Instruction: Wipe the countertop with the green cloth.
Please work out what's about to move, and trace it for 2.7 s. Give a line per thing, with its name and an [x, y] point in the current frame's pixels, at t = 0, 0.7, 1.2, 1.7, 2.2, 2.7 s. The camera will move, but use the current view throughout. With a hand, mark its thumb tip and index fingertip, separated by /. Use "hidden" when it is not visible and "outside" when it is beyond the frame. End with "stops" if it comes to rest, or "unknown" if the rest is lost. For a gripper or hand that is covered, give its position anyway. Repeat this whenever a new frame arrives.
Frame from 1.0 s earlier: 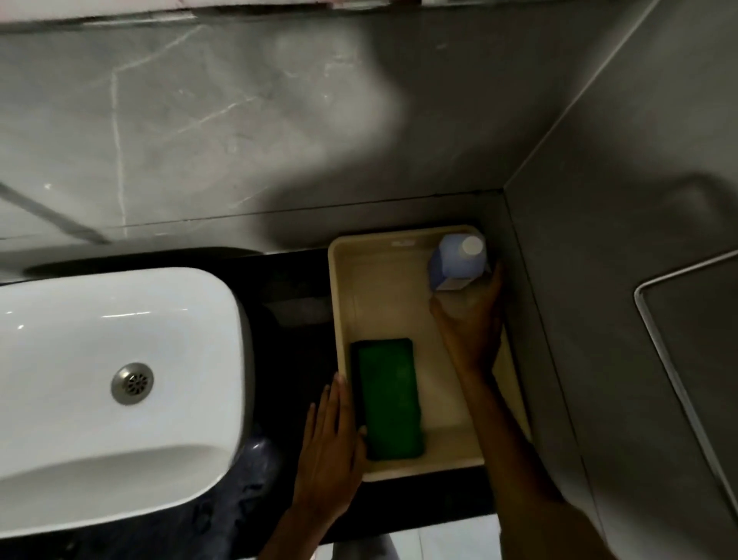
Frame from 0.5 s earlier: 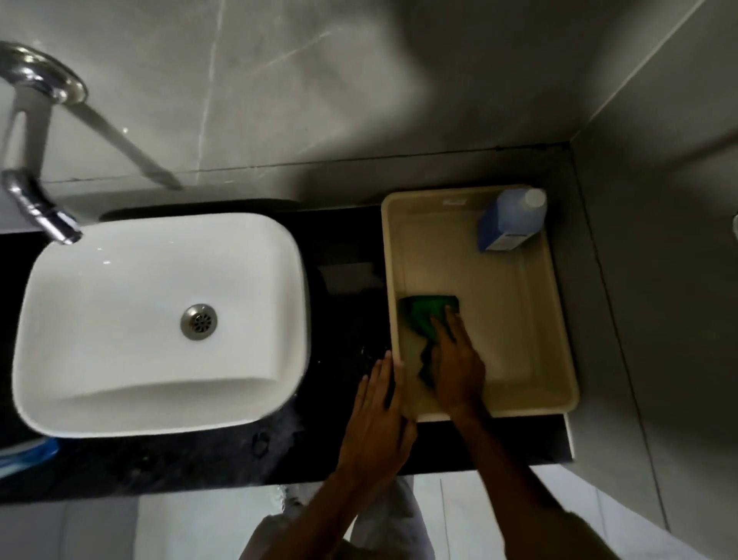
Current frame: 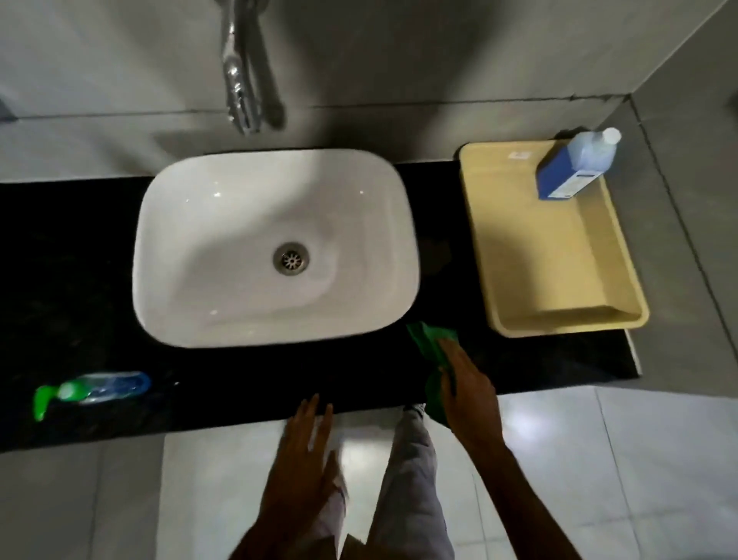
green cloth: [436, 367] [332, 389] [353, 378] [397, 364] [433, 391] [508, 276]
left hand: [337, 445]/[328, 407] [267, 464]/[263, 427] [278, 458]/[269, 429] [342, 475]/[336, 410] [373, 437]/[362, 392] [511, 376]/[500, 322]
right hand: [446, 372]/[442, 339] [309, 385]/[329, 354] [334, 380]/[345, 348] [400, 399]/[396, 355] [438, 417]/[423, 373] [509, 280]/[508, 250]

